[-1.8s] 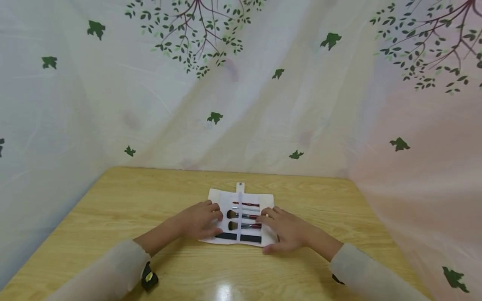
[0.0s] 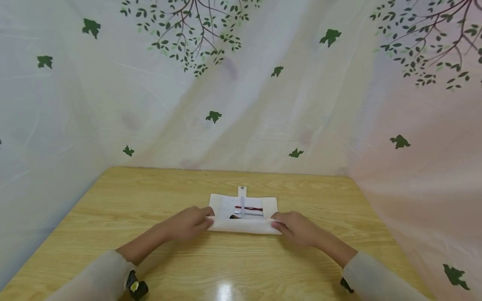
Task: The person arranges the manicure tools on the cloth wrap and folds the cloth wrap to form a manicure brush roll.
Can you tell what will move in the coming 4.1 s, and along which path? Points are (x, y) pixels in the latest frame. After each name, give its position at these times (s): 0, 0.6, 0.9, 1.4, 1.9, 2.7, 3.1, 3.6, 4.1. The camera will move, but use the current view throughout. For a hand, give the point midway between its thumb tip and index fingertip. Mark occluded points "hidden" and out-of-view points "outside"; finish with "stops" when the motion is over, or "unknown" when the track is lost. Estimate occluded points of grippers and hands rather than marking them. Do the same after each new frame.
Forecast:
white cloth brush wrap with manicure tools: (242, 216) (243, 213) (243, 214) (242, 213) (243, 213) (243, 212) (243, 210) (243, 204) (243, 203)
left hand: (215, 222) (216, 209) (216, 211) (217, 212) (220, 215) (219, 220) (220, 212) (219, 200) (217, 196)
right hand: (272, 226) (272, 214) (270, 214) (270, 214) (268, 218) (270, 223) (269, 214) (270, 202) (270, 198)

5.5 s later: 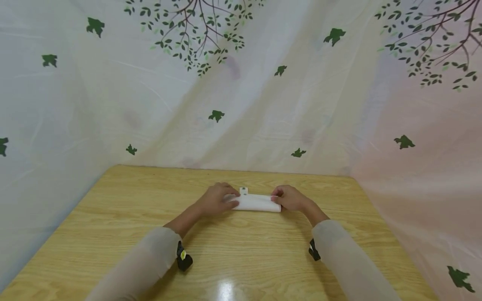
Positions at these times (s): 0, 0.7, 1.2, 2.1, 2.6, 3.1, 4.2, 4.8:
white cloth brush wrap with manicure tools: (246, 202) (250, 215) stops
left hand: (240, 199) (244, 211) stops
right hand: (272, 199) (277, 212) (266, 204) (250, 198) (249, 198) (247, 198) (246, 202) (246, 205)

